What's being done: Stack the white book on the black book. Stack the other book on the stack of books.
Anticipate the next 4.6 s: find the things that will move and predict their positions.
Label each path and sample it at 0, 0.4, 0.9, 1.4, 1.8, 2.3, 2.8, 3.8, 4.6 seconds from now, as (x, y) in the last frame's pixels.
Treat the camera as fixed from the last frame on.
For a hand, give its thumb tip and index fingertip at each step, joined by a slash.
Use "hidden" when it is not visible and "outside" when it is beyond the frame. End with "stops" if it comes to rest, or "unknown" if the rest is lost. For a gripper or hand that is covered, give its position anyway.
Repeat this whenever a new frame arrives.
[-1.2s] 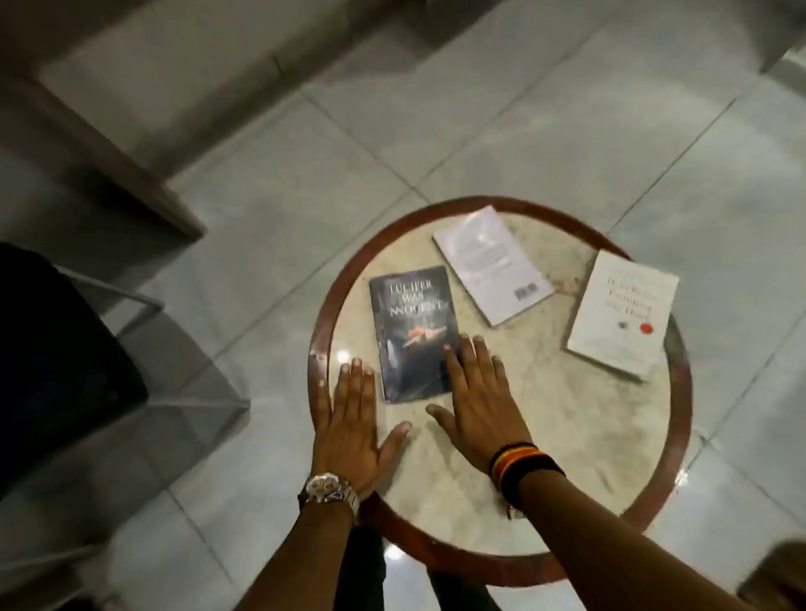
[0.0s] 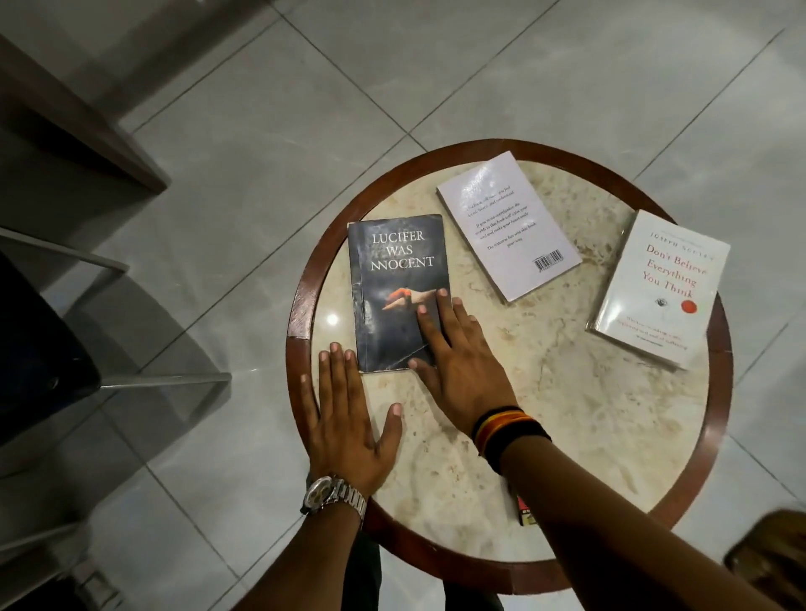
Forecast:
pale lavender book, The Art of Not Overthinking: (509, 227) (509, 227) (505, 227) (513, 228) (413, 295) (399, 296) stops
white book, Don't Believe Everything You Think: (661, 289) (661, 289) (661, 289) (661, 289) (661, 289) (661, 289) (661, 289) (642, 279) (402, 294)
right hand: (412, 356)/(425, 303) (434, 371)/(438, 323) (511, 279)/(551, 250) (528, 259)/(559, 250) (400, 370)/(404, 331) (413, 344)/(449, 296) (496, 335)/(506, 317) (644, 309)/(669, 298) (431, 315)/(455, 312)

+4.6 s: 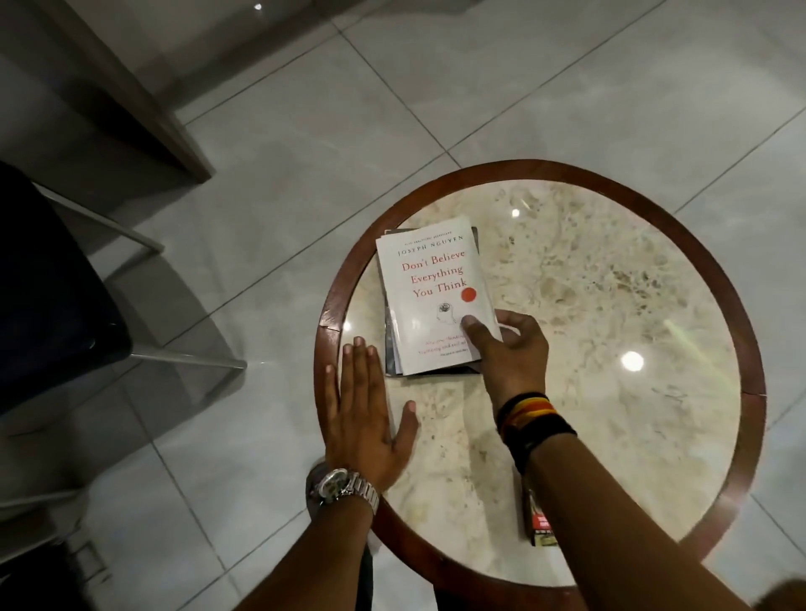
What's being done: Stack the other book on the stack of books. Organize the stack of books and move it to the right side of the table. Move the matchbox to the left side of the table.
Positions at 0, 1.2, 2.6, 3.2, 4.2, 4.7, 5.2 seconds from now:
black book, Lucifer Was Innocent: (432, 302) (457, 300) (552, 292) (645, 309) stops
pale lavender book, The Art of Not Overthinking: (435, 300) (461, 306) hidden hidden hidden hidden hidden
white book, Don't Believe Everything You Think: (438, 296) (468, 310) (563, 303) (654, 314) (660, 310) stops
small matchbox with red label: (540, 514) (540, 514) (540, 514) (540, 514) (540, 514) (530, 490) (392, 297)
left hand: (408, 398)/(368, 347) (433, 306)/(411, 296) (544, 293)/(499, 262) (662, 316)/(605, 289) (604, 401)/(554, 322) (410, 412)/(379, 362) (412, 425)/(384, 373)
right hand: (466, 319)/(488, 320) (489, 331)/(504, 312) (600, 302)/(605, 283) (697, 303)/(688, 308) (671, 425)/(714, 397) (511, 513)/(554, 479) (366, 315)/(424, 275)

